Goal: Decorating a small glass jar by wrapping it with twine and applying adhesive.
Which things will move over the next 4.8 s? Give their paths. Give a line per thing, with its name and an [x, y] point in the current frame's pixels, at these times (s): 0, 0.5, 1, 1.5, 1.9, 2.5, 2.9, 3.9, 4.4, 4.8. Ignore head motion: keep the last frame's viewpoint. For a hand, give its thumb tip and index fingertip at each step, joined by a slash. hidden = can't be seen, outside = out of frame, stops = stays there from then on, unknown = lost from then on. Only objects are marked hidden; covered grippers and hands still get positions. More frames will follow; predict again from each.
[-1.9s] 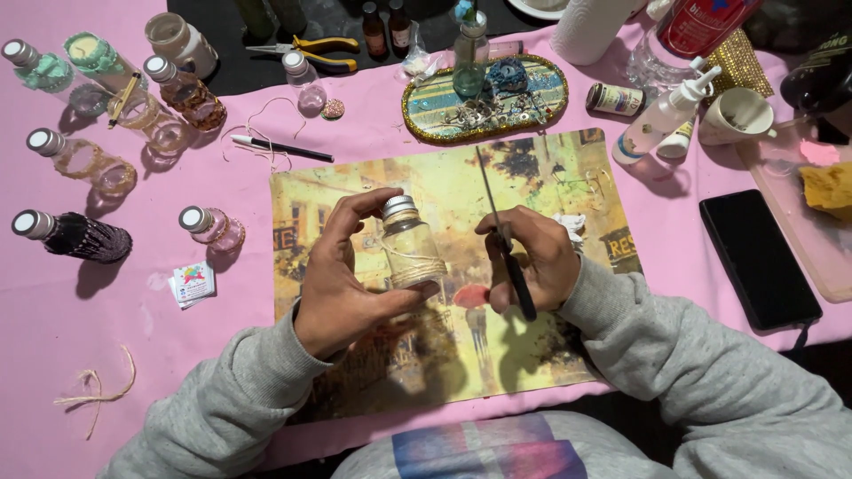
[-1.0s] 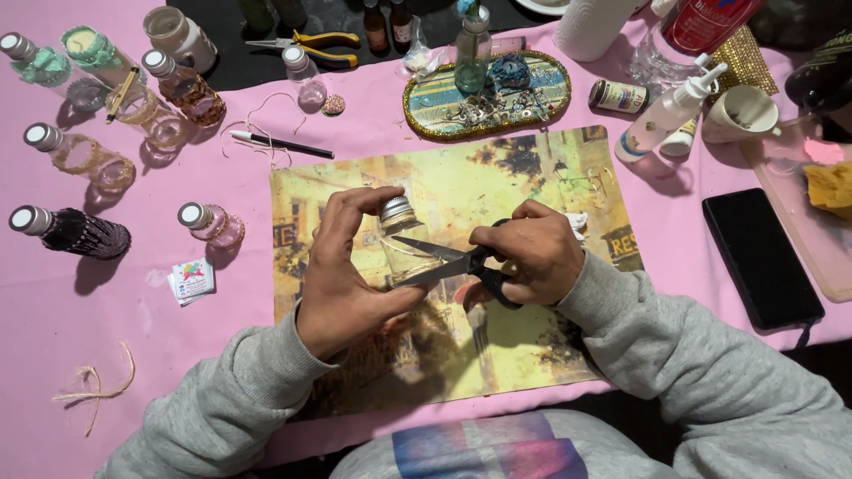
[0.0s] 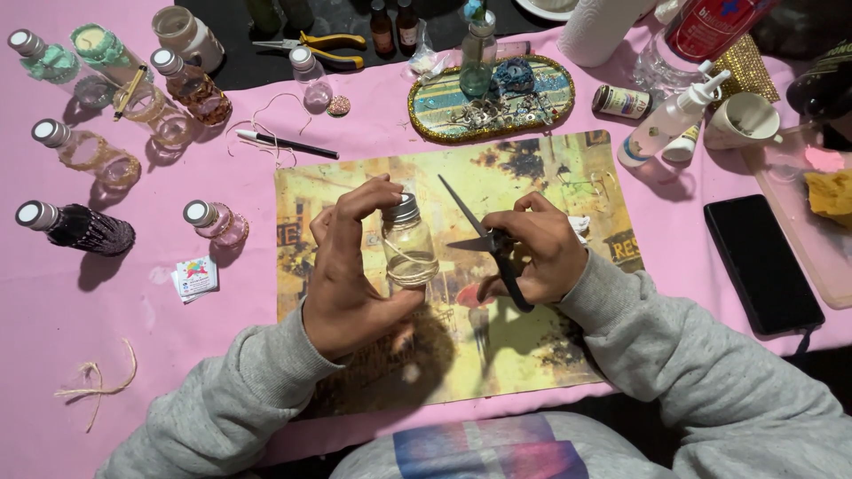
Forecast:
small twine-wrapped glass jar with silver lid: [407, 241] [414, 252] [415, 255] [404, 242] [403, 250] [410, 255] [426, 274] [444, 289] [441, 280] [439, 276]
black-handled scissors: [490, 243] [475, 254] [474, 255] [513, 254] [522, 287] [520, 292] [576, 268] [539, 270] [592, 260] [566, 258]
left hand: [416, 290]/[394, 195] [419, 295]/[408, 199] [419, 299]/[411, 203] [417, 286]/[387, 186] [420, 281]/[384, 198] [422, 293]/[399, 205] [447, 316]/[424, 217] [443, 327]/[453, 235] [468, 332]/[438, 224] [464, 329]/[435, 224]
right hand: [480, 306]/[485, 225] [506, 270]/[483, 227] [503, 279]/[478, 238] [542, 259]/[508, 299] [600, 286]/[543, 340] [594, 295]/[526, 326] [510, 282]/[537, 243] [477, 284]/[505, 256] [518, 265]/[547, 239] [502, 271]/[526, 240]

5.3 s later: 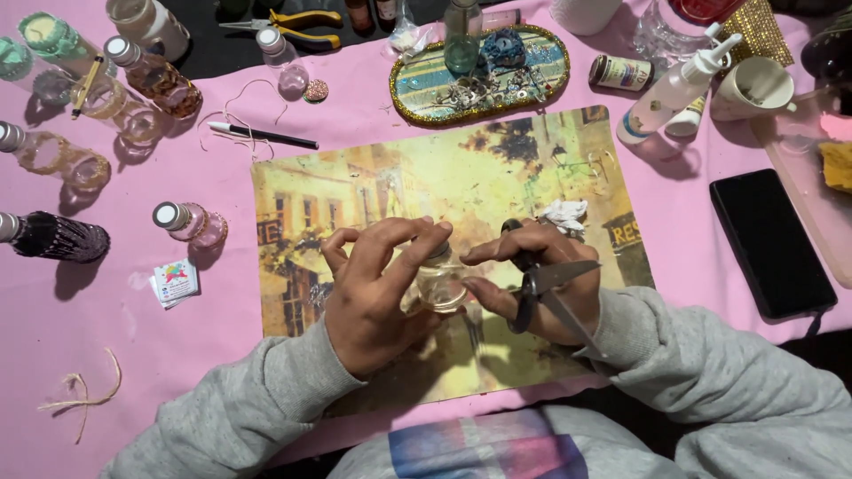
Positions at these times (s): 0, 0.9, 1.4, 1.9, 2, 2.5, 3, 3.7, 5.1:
small twine-wrapped glass jar with silver lid: [441, 278] [442, 281] [446, 285] [442, 287] [443, 288] [436, 275] [444, 280] [438, 271] [405, 278]
black-handled scissors: [535, 282] [517, 269] [524, 276] [526, 292] [530, 292] [555, 271] [517, 303] [534, 309] [472, 251]
left hand: [444, 311]/[445, 229] [455, 297]/[449, 235] [449, 313]/[444, 236] [460, 336]/[440, 233] [464, 337]/[439, 231] [459, 324]/[425, 224] [439, 321]/[444, 233] [456, 318]/[427, 230] [419, 352]/[409, 213]
right hand: [471, 285]/[503, 246] [470, 282]/[492, 243] [472, 288]/[502, 247] [478, 290]/[500, 259] [478, 291]/[505, 255] [493, 277]/[529, 246] [475, 299]/[507, 264] [485, 297]/[508, 268] [457, 312]/[464, 227]

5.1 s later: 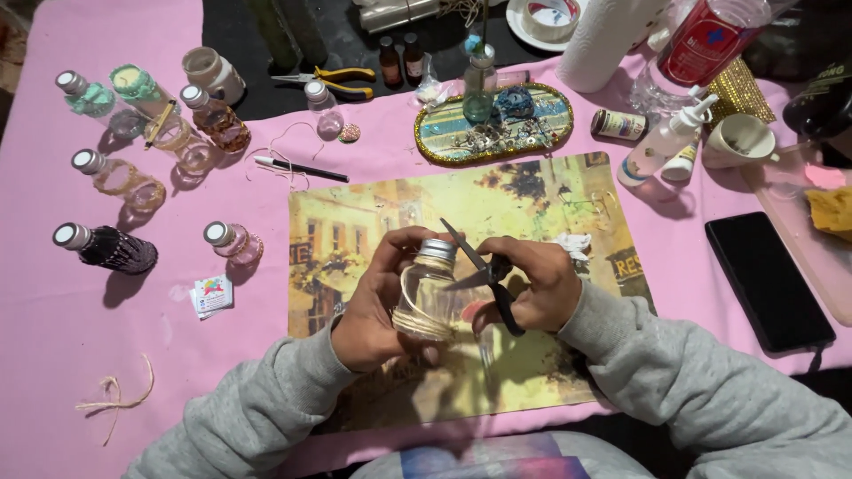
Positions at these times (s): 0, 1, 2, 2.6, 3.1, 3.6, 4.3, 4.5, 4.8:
black-handled scissors: [489, 273] [502, 270] [515, 275] [485, 267] [486, 265] [486, 260] [487, 264] [490, 258] [488, 253]
left hand: [439, 360]/[432, 234] [444, 349]/[432, 230] [450, 342]/[420, 224] [451, 342]/[417, 233] [452, 329]/[414, 216] [452, 334]/[407, 224] [449, 329]/[397, 214] [438, 322]/[391, 209] [441, 317]/[400, 233]
right hand: [473, 331]/[481, 250] [478, 326]/[492, 249] [486, 321]/[500, 247] [477, 309]/[489, 259] [476, 314]/[488, 248] [507, 273]/[494, 250] [486, 295]/[492, 246] [489, 289]/[497, 243] [493, 272]/[498, 241]

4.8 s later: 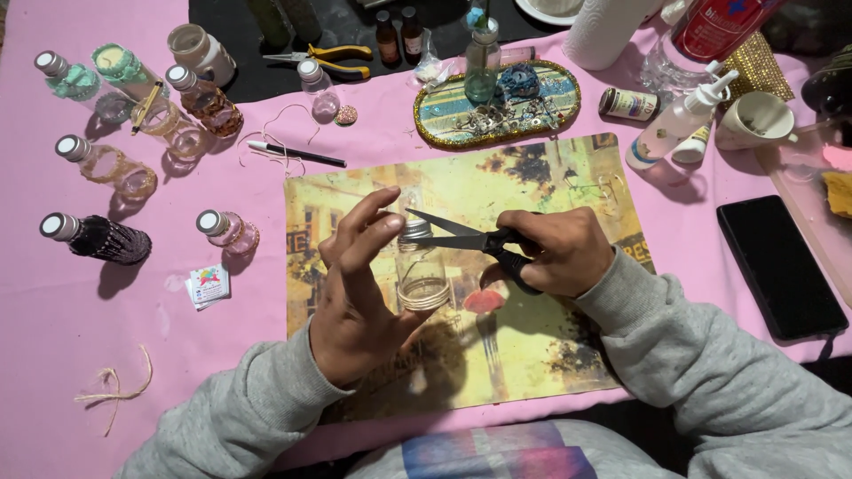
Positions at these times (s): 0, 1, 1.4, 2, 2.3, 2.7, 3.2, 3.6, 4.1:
small twine-wrapped glass jar with silver lid: [421, 266] [420, 261] [420, 260] [448, 282] [462, 288] [416, 262] [414, 272] stops
black-handled scissors: [487, 241] [498, 230] [496, 232] [509, 224] [517, 226] [493, 245] [495, 261] stops
left hand: [439, 307]/[392, 221] [430, 298]/[395, 212] [442, 305]/[383, 199] [440, 307]/[451, 250] [461, 323]/[434, 233] [435, 330]/[360, 190] [432, 313]/[344, 210] [433, 316]/[346, 206] [436, 325]/[350, 202]
right hand: [493, 261]/[498, 229] [489, 278]/[501, 224] [514, 245]/[505, 221] [473, 293]/[476, 240] [483, 300]/[466, 247] [480, 297]/[485, 232] [507, 279]/[488, 257] [521, 273]/[490, 255] [514, 271]/[489, 258]

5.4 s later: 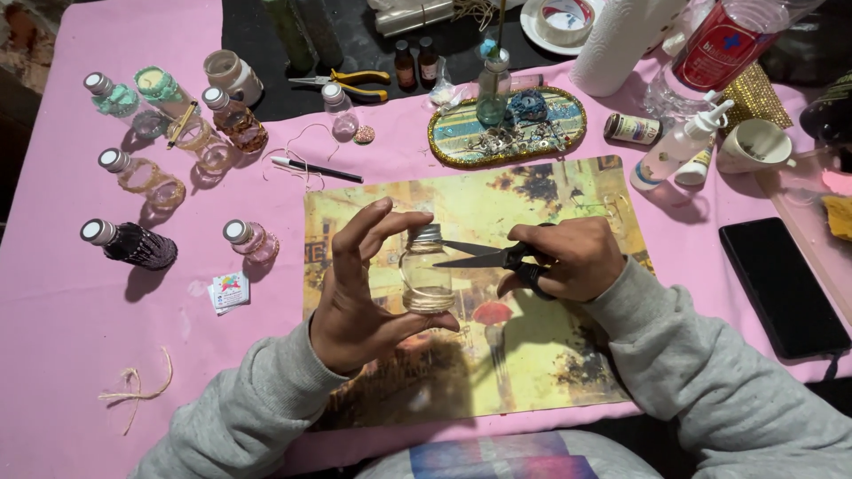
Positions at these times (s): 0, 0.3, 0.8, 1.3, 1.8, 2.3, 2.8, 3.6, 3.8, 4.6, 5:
small twine-wrapped glass jar with silver lid: [426, 270] [427, 274] [420, 259] [421, 257] [439, 266] [444, 265] [404, 228] [412, 245] [413, 246] [411, 245] [411, 252]
black-handled scissors: [507, 258] [507, 258] [517, 242] [511, 221] [499, 206] [487, 204] [483, 255] [485, 265] stops
left hand: [451, 334]/[387, 208] [452, 341]/[393, 210] [450, 304]/[396, 214] [453, 288]/[414, 224] [458, 282]/[447, 232] [450, 303]/[405, 213] [429, 261]/[362, 196] [438, 279]/[365, 184] [431, 285]/[372, 179] [435, 290]/[370, 180] [445, 293]/[376, 174]
right hand: [519, 266]/[514, 237] [506, 277]/[513, 241] [505, 293]/[517, 232] [474, 283]/[473, 237] [455, 269]/[462, 220] [474, 257]/[451, 227] [484, 272]/[489, 233] [513, 274]/[484, 231] [507, 275]/[486, 237] [498, 284]/[491, 239] [491, 280]/[489, 240]

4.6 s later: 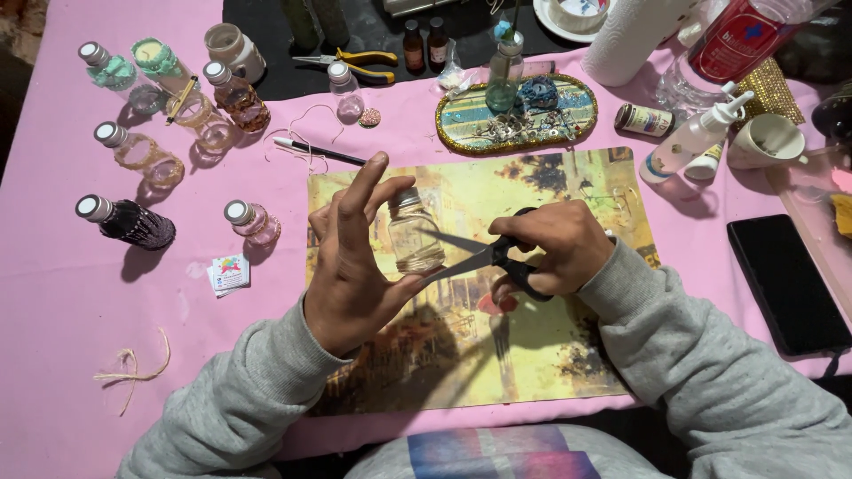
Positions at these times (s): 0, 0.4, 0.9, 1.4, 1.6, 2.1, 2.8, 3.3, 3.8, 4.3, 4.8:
small twine-wrapped glass jar with silver lid: [414, 233] [414, 241] [414, 244] [417, 244] [416, 242] [413, 231] [432, 242] [439, 243] [463, 209] [450, 243] [448, 256]
black-handled scissors: [491, 253] [485, 254] [482, 254] [483, 256] [486, 254] [493, 241] [522, 221] stops
left hand: [437, 280]/[374, 164] [447, 283]/[380, 158] [449, 283]/[381, 156] [453, 283]/[382, 155] [451, 283]/[379, 155] [448, 270]/[387, 181] [451, 275]/[418, 201] [464, 284]/[440, 208] [404, 270]/[395, 267] [384, 247]/[381, 225] [434, 281]/[417, 250]
right hand: [501, 276]/[496, 229] [494, 271]/[494, 229] [502, 261]/[495, 226] [498, 262]/[492, 233] [504, 272]/[490, 231] [512, 277]/[513, 231] [436, 284]/[428, 207] [445, 278]/[422, 218] [471, 257]/[446, 200] [457, 286]/[436, 209] [463, 285]/[442, 208]

